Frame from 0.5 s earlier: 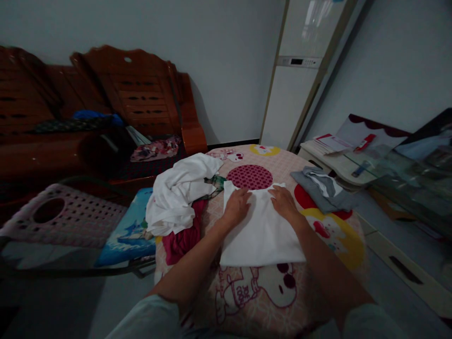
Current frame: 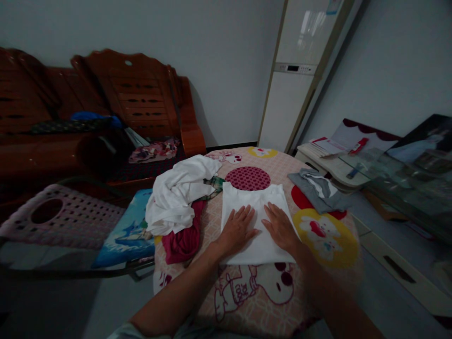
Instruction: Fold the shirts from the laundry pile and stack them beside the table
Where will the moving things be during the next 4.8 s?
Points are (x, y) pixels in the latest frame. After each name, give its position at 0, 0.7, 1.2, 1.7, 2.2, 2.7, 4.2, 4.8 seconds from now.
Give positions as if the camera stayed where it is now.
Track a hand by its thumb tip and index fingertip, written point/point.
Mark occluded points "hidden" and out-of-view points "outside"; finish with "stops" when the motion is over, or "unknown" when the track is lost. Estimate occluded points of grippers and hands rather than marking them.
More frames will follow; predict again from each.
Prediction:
folded white shirt: (257, 222) (257, 222) (258, 225) (259, 226) (261, 228) (263, 240) stops
left hand: (257, 232)/(256, 213) (249, 235)/(247, 212) (228, 198)/(224, 195) (232, 193)/(230, 191) (228, 212)/(231, 210) (229, 226)/(234, 224) (257, 242)/(265, 225) (226, 216)/(230, 211)
right hand: (263, 221)/(262, 207) (273, 221)/(271, 210) (278, 191)/(284, 189) (278, 189)/(281, 187) (304, 197)/(300, 202) (298, 214)/(293, 223) (267, 225)/(262, 211) (285, 215)/(284, 211)

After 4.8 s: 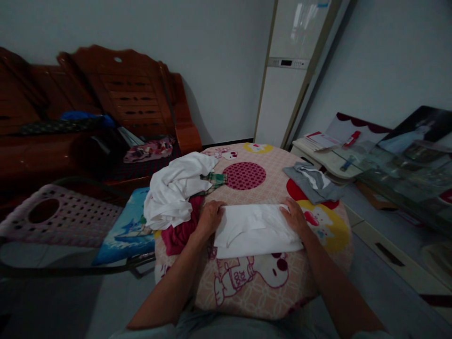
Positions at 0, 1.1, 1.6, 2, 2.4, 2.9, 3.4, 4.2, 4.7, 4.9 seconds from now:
folded white shirt: (257, 230) (282, 201) (318, 179) (313, 180) (315, 183) stops
plain white T-shirt: (175, 190) (175, 190) (175, 190) (175, 190) (175, 190) (175, 190) (175, 190) (182, 183) (221, 190) (222, 190)
left hand: (223, 210)/(227, 205) (256, 180)/(258, 181) (309, 159)/(309, 148) unknown
right hand: (281, 207)/(280, 203) (307, 202)/(308, 202) (333, 190)/(337, 188) (320, 191)/(324, 185) (262, 190)/(260, 190) (262, 190)/(260, 190) (262, 190)/(261, 190) (262, 191)/(260, 190) (258, 189)/(254, 196) (253, 193)/(249, 195)

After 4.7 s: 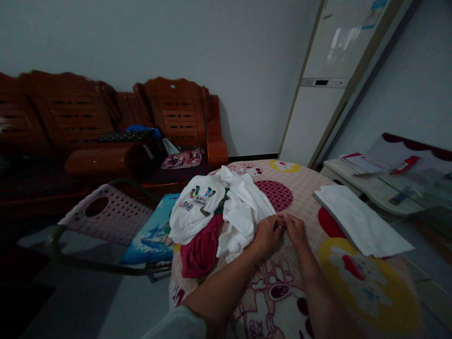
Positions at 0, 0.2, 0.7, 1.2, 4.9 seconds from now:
plain white T-shirt: (244, 209) (244, 210) (275, 218) (272, 218) (342, 238)
left hand: (280, 227)/(284, 227) (279, 226)/(283, 225) (249, 211)/(248, 200) (246, 210)/(250, 201) (242, 189)/(237, 189)
right hand: (285, 215)/(279, 222) (278, 218)/(273, 220) (315, 215)/(311, 214) (314, 215)/(311, 216) unknown

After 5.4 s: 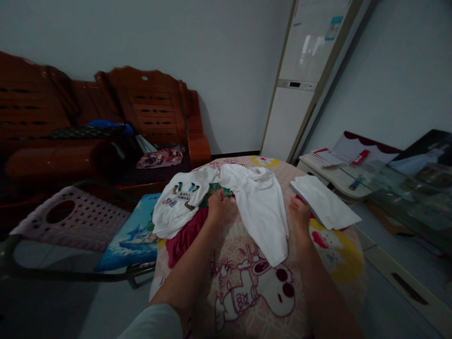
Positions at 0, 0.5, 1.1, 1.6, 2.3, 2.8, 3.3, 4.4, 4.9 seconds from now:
plain white T-shirt: (260, 202) (260, 203) (261, 214) (263, 217) (264, 220) (265, 223) (265, 224) (263, 217) (263, 218)
left hand: (226, 199)/(226, 192) (249, 210)/(247, 212) (223, 212)/(220, 215) (228, 220)/(232, 209) (246, 253)/(239, 253) (238, 200)/(239, 200) (251, 195)/(251, 194) (230, 198)/(227, 193) (226, 195)/(228, 196)
right hand: (288, 204)/(289, 198) (279, 217)/(281, 215) (313, 224)/(311, 222) (308, 237)/(306, 237) stops

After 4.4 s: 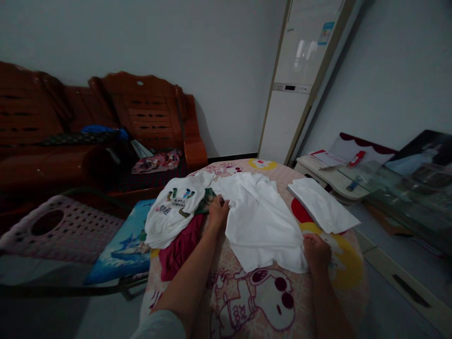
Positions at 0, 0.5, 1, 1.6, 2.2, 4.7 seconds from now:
plain white T-shirt: (261, 221) (261, 222) (260, 221) (260, 222) (258, 222) (238, 244)
left hand: (227, 202)/(224, 197) (222, 199)/(225, 200) (214, 203)/(216, 194) (211, 200)/(215, 195) (217, 199)/(218, 194) unknown
right hand: (307, 240)/(303, 237) (308, 241)/(304, 238) (306, 237)/(305, 238) (307, 237)/(305, 238) (295, 233)/(294, 233) (251, 207)/(250, 202)

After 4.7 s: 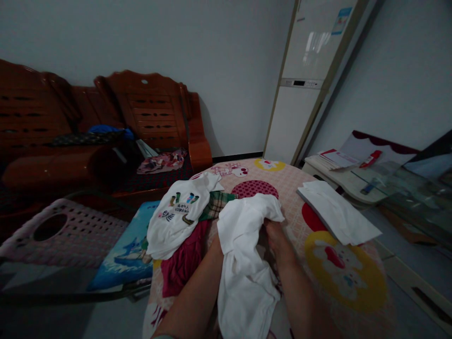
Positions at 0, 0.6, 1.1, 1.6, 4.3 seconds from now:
plain white T-shirt: (246, 254) (250, 244) (248, 215) (253, 213) (268, 227)
right hand: (259, 213)/(258, 207) (331, 205)/(331, 204) (301, 172)/(302, 166) (271, 236)/(273, 246) (354, 257)/(355, 251)

